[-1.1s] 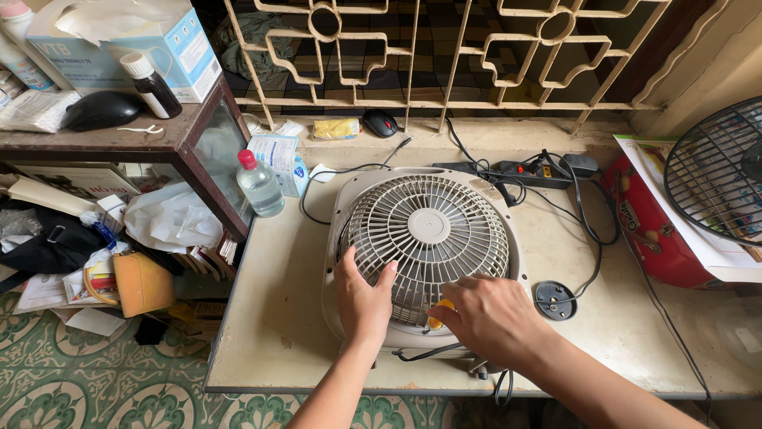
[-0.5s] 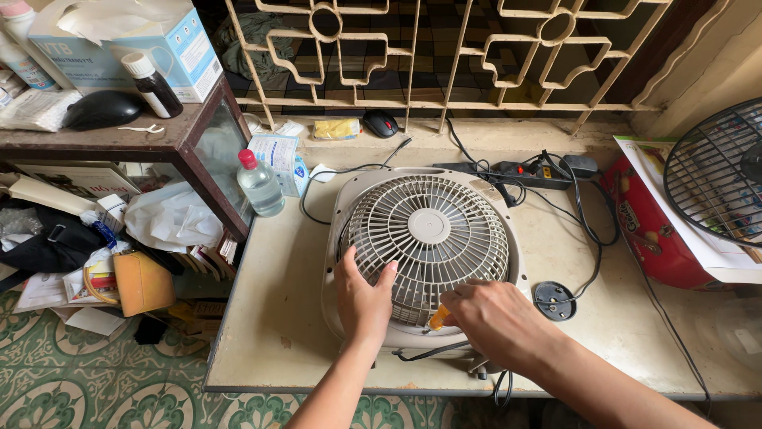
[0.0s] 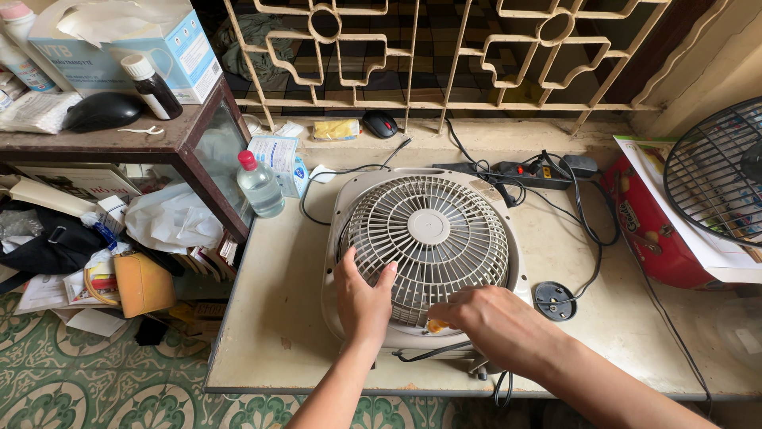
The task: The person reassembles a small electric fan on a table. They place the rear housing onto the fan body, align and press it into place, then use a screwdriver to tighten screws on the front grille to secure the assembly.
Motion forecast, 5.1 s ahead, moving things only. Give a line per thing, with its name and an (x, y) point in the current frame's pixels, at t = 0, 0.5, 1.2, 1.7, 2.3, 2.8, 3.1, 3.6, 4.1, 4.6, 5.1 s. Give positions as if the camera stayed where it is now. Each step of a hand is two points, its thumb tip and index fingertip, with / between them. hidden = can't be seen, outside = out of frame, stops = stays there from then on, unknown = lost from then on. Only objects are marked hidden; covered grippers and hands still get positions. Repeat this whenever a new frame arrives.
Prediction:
right hand: (472, 323)/(427, 312) (439, 332)/(437, 320) (437, 326)/(441, 312) (448, 326)/(445, 312) (450, 331)/(427, 312) (438, 344)/(427, 320) (437, 333)/(433, 320) (444, 332)/(436, 323) (470, 328)/(426, 319) (469, 333)/(424, 323) (460, 334)/(432, 318)

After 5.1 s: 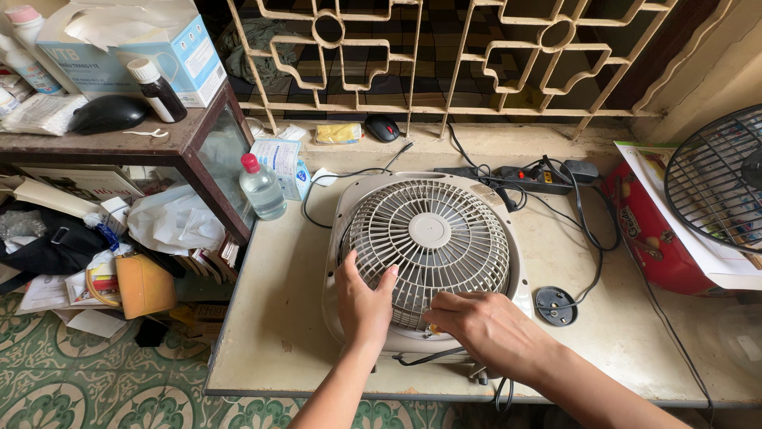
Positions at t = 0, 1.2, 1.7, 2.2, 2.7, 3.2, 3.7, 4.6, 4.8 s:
small screwdriver with yellow-orange handle: (435, 327) (439, 326) (444, 325) (458, 316) (483, 295) (480, 283) (450, 281) (434, 300) (429, 300)
left hand: (393, 267)/(352, 251) (393, 267)/(351, 251) (392, 267)/(352, 251) (394, 267)/(351, 252) (389, 269)/(357, 251) (395, 272)/(388, 264) (433, 267)/(437, 263) (425, 267)/(427, 263) (421, 266)/(423, 262)
right hand: (461, 337)/(432, 320) (472, 333)/(431, 316) (474, 327)/(437, 312) (487, 321)/(460, 300) (507, 298)/(497, 275) (509, 293)/(508, 274) (488, 295)/(478, 282) (475, 312)/(466, 312) (470, 328)/(474, 323)

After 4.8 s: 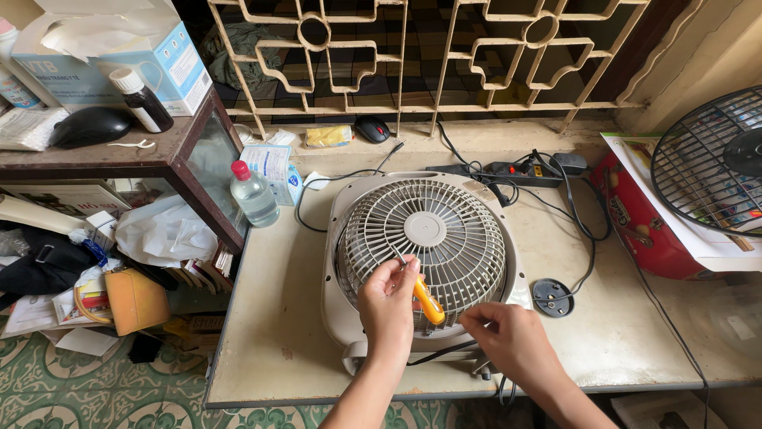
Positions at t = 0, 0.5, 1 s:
right hand: (465, 322)/(468, 317) (457, 331)/(462, 330) (440, 334)/(449, 337)

